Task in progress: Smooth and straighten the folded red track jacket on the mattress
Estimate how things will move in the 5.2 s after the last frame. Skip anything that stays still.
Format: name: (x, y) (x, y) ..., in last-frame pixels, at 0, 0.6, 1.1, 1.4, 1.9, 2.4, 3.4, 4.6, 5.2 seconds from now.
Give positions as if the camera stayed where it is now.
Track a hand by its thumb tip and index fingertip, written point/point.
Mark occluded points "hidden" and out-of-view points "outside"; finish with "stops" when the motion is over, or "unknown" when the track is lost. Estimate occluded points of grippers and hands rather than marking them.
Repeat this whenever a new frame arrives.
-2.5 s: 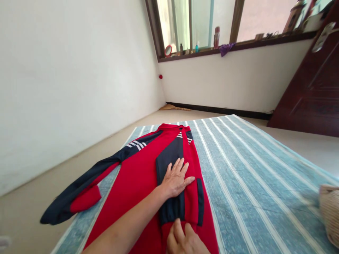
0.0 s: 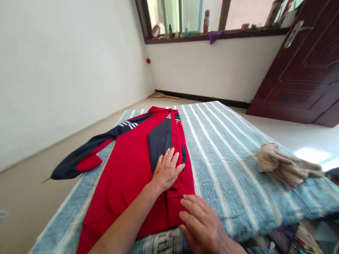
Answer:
red and navy track jacket: (143, 164) (156, 154) (156, 154) (156, 154) (156, 154) (146, 161) (141, 162) (141, 151) (140, 151)
left hand: (182, 166)/(179, 155) (177, 160)/(173, 152) (178, 158)/(172, 149) (179, 160)/(173, 151) (179, 160)/(173, 152) (177, 170)/(169, 159) (170, 162)/(166, 155) (147, 149)/(146, 148) (147, 151)/(146, 149)
right hand: (185, 225)/(179, 218) (210, 243)/(208, 245) (204, 242)/(204, 247) (202, 235)/(203, 243) (193, 206)/(194, 218) (189, 190)/(185, 197) (179, 164)/(176, 166) (179, 143)/(178, 145) (179, 143)/(178, 145)

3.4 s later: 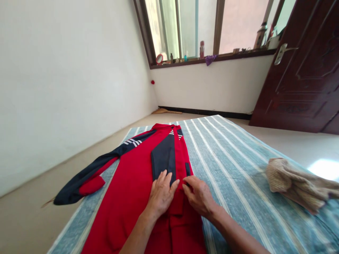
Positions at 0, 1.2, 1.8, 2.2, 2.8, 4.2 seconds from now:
red and navy track jacket: (146, 183) (146, 170) stops
left hand: (175, 182)/(171, 173) (152, 167)/(151, 166) stops
right hand: (184, 184)/(181, 187) (183, 159)/(183, 161) (184, 160)/(183, 162) (183, 158)/(182, 159) stops

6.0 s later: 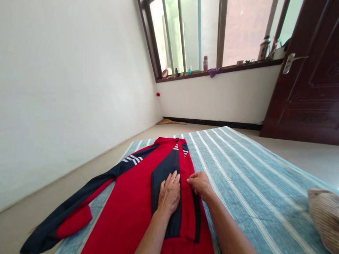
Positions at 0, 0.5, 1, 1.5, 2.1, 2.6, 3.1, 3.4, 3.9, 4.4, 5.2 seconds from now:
red and navy track jacket: (146, 199) (146, 200) (146, 200) (146, 201) (146, 200) (147, 194) (146, 204) (145, 212) (145, 218) (145, 219) (147, 216)
left hand: (177, 185)/(180, 175) (177, 177)/(180, 173) (184, 175)/(179, 167) (184, 175)/(179, 167) (180, 170)/(179, 166) (184, 165)/(179, 160) (182, 201)/(180, 188) (189, 216)/(183, 197) (191, 215)/(183, 196) unknown
right hand: (188, 182)/(189, 183) (187, 183)/(188, 184) (189, 184)/(188, 179) (190, 176)/(188, 172) (190, 183)/(183, 182) (189, 182)/(183, 183) (191, 183)/(185, 182) (191, 184)/(185, 181) (196, 208)/(188, 206) (198, 212)/(190, 212) (195, 212)/(192, 217)

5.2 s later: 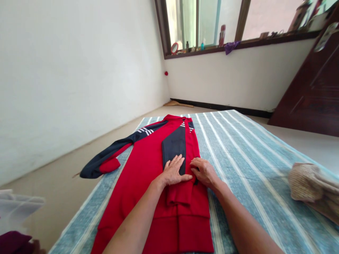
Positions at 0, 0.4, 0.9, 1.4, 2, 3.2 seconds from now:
red and navy track jacket: (157, 167) (155, 166) (154, 167) (155, 167) (154, 168) (155, 156)
left hand: (192, 177)/(184, 159) (192, 181)/(184, 159) (192, 180)/(184, 160) (192, 180)/(183, 159) (185, 166)/(178, 156) (189, 139)/(187, 135)
right hand: (193, 168)/(190, 171) (190, 168)/(186, 167) (190, 167)/(187, 167) (191, 167)/(187, 165) (191, 168)/(188, 167) (188, 168)/(184, 165)

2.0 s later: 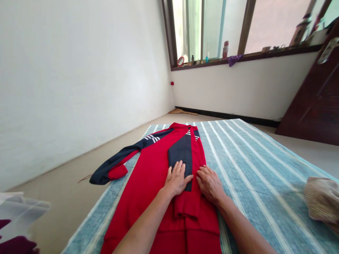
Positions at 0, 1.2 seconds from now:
red and navy track jacket: (162, 175) (163, 163)
left hand: (192, 174)/(185, 164) (196, 147)/(194, 143)

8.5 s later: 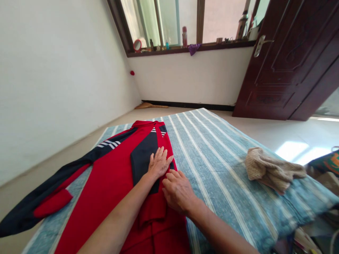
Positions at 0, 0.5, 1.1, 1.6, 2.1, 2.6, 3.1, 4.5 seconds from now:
left hand: (171, 157)/(166, 151) (176, 163)/(171, 154) (174, 172)/(173, 162) (178, 172)/(172, 161) (179, 175)/(174, 163) (171, 176)/(167, 165) (170, 180)/(169, 170) (162, 197)/(157, 183)
right hand: (162, 188)/(164, 188) (164, 206)/(168, 205) (161, 224)/(166, 216) (160, 227)/(166, 221) (160, 226)/(166, 221) (161, 227)/(167, 221) (161, 227)/(166, 222) (163, 230)/(161, 228)

